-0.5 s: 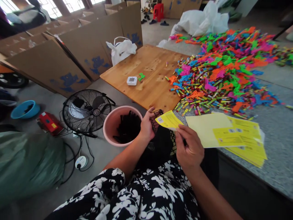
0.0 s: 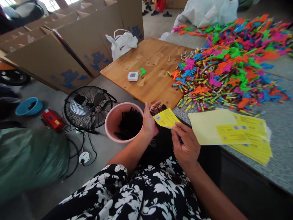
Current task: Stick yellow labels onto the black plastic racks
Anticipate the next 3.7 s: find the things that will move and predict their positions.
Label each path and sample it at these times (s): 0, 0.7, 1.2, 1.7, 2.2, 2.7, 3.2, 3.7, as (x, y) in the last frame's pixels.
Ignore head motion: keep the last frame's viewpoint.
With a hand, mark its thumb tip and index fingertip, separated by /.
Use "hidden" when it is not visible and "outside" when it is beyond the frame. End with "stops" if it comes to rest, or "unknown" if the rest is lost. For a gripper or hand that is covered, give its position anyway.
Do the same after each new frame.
yellow label: (167, 119) (164, 123) (165, 122) (168, 120) (164, 122) (162, 122) (166, 125) (171, 128)
black plastic rack: (159, 113) (160, 113) (160, 113) (160, 113) (160, 112) (158, 110) (164, 111) (169, 115)
left hand: (147, 103)/(161, 104) (146, 101)/(159, 101) (149, 101)/(161, 101) (149, 101)/(163, 101) (149, 100)/(163, 100) (147, 99)/(160, 100) (156, 100)/(165, 102) (176, 116)/(170, 115)
right hand: (174, 133)/(172, 127) (169, 135)/(167, 131) (170, 135)/(167, 130) (172, 136)/(170, 129) (168, 137)/(165, 132) (167, 138)/(166, 136) (175, 132)/(170, 133) (182, 130)/(174, 133)

